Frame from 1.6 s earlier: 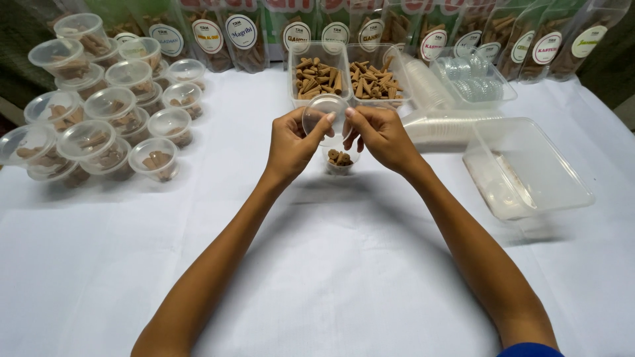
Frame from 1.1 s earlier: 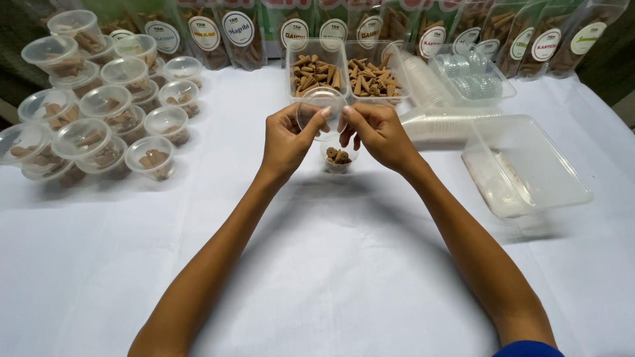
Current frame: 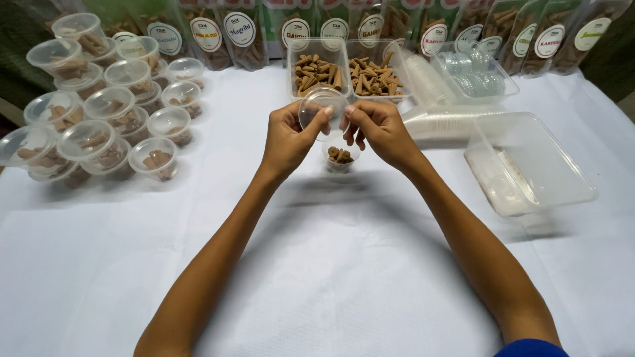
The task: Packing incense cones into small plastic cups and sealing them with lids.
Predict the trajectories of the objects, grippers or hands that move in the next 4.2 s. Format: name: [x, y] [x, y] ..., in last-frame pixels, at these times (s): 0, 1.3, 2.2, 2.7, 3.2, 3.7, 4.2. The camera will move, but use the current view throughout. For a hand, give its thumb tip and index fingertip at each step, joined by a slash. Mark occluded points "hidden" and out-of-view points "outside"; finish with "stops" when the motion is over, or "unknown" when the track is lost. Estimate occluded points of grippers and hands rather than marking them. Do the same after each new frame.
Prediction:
clear round plastic lid: [324, 113] [325, 110] [321, 105] [334, 115] [322, 104] [337, 118] [327, 110]
left hand: [331, 110]/[330, 121] [334, 109]/[333, 120] [327, 102]/[326, 113] [342, 115]/[339, 125] [329, 102]/[326, 114] [346, 118]/[341, 128] [334, 109]/[333, 122]
right hand: [348, 108]/[342, 128] [349, 104]/[342, 126] [344, 111]/[339, 130] [356, 96]/[344, 114] [348, 105]/[342, 127] [356, 94]/[344, 111] [352, 99]/[344, 124]

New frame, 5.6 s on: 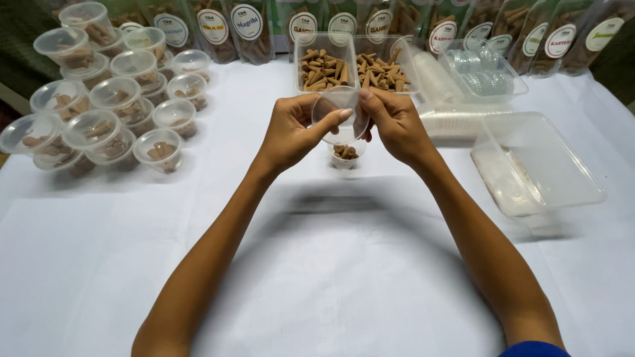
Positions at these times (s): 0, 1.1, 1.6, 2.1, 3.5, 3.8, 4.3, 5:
clear round plastic lid: [340, 114] [341, 123] [334, 122] [338, 119] [339, 139] stops
small plastic cup full of incense cones: [344, 153] [344, 153] [344, 153] [344, 153] [339, 147] stops
left hand: [347, 114]/[342, 121] [348, 122]/[343, 129] [342, 121]/[338, 128] [345, 115]/[341, 123] [352, 166]/[337, 121] [354, 164]/[339, 119] [355, 157]/[330, 102] [339, 131]/[334, 112]
right hand: [363, 91]/[357, 125] [351, 102]/[351, 124] [352, 97]/[349, 125] [348, 107]/[349, 124] [333, 159]/[340, 145] [338, 140]/[339, 116] [342, 127]/[338, 130] [339, 128]/[336, 134]

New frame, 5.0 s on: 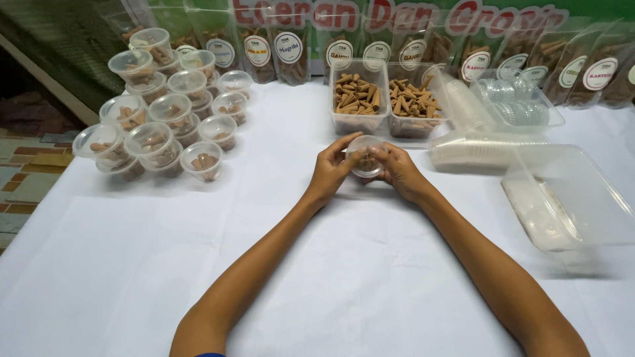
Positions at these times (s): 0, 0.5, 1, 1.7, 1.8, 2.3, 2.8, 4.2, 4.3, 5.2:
clear round plastic lid: [366, 154] [368, 159] [367, 163] [371, 159] [371, 157] [367, 163] [366, 168] [367, 158] stops
left hand: [367, 150]/[363, 133] [367, 152]/[364, 145] [365, 150]/[370, 141] [367, 152]/[364, 142] [376, 164]/[363, 138] [369, 154]/[366, 149] [368, 153]/[372, 150] [364, 149]/[368, 142] [365, 150]/[367, 142] [363, 150]/[361, 143]

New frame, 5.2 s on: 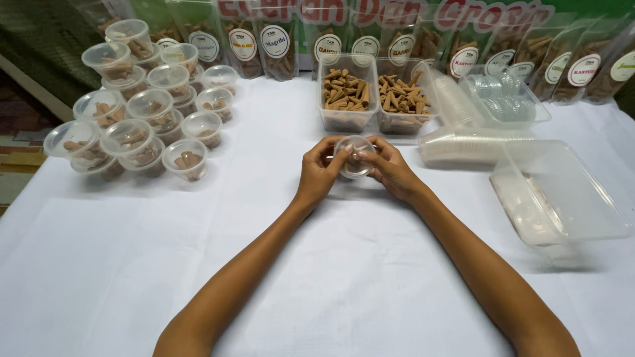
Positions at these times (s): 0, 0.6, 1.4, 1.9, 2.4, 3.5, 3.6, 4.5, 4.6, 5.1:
clear round plastic lid: [354, 156] [357, 155] [357, 151] [345, 143] [326, 135] [81, 72] [80, 74] [94, 80] stops
small plastic cup full of incense cones: [354, 161] [357, 160] [358, 156] [344, 149] [326, 141] [88, 83] [88, 85] [102, 92] stops
left hand: [353, 148]/[351, 140] [352, 150]/[347, 140] [357, 151]/[340, 141] [336, 138]/[327, 139] [312, 141]/[308, 136] [60, 79]/[76, 84] [59, 79]/[74, 86] [218, 118]/[216, 118] [260, 138]/[260, 139] [376, 167]/[372, 172]
right hand: [358, 151]/[357, 144] [362, 150]/[358, 145] [360, 153]/[359, 142] [348, 167]/[356, 139] [334, 158]/[338, 137] [100, 96]/[100, 64] [100, 96]/[101, 68] [225, 114]/[218, 95] [266, 140]/[260, 118] [390, 171]/[386, 160]

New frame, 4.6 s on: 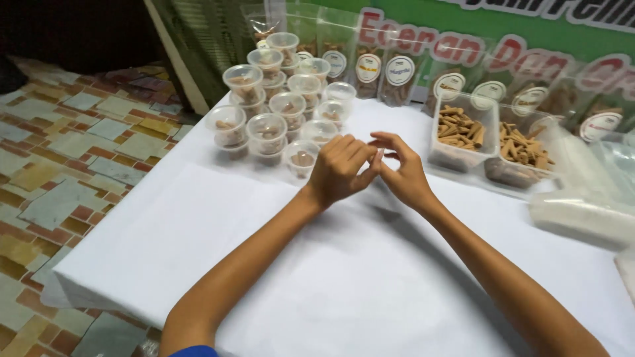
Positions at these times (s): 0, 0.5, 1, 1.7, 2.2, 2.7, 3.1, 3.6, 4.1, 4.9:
small clear plastic cup: hidden hidden [554, 202] [549, 201] [515, 201] [503, 200] [470, 201] [459, 196] [451, 188] [450, 187]
left hand: [378, 154]/[376, 155] [480, 209]/[474, 213] [565, 223]/[574, 186] [544, 213]/[567, 189] [507, 212]/[527, 176] [510, 222]/[501, 180] [471, 225]/[459, 181] [463, 217]/[453, 174] [461, 206]/[444, 167] [458, 206]/[442, 167]
right hand: [371, 156]/[370, 135] [490, 216]/[489, 204] [598, 209]/[610, 196] [590, 206]/[597, 198] [588, 206]/[595, 197] [529, 208]/[527, 188] [479, 224]/[488, 188] [474, 223]/[480, 191] [491, 192]/[489, 180] [454, 130]/[454, 119]

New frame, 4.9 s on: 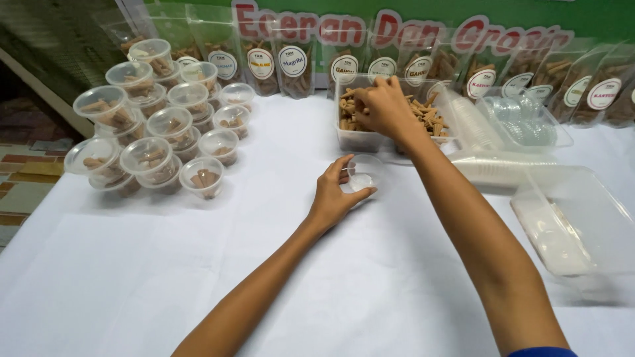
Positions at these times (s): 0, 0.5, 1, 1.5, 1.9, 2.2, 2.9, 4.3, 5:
brown incense cone: [358, 109] [362, 172] [361, 172] [360, 175] [362, 175] [362, 175] [360, 176] hidden hidden
brown incense cone: hidden hidden hidden hidden hidden hidden [349, 124] [360, 176] [363, 177]
right hand: [361, 115]/[358, 104] [372, 178]/[371, 171] [365, 177]/[364, 174] [366, 178]/[365, 173] [366, 176]/[367, 174] [357, 167]/[365, 163] [353, 124]/[353, 113] [366, 182]/[360, 177] [367, 185]/[364, 182]

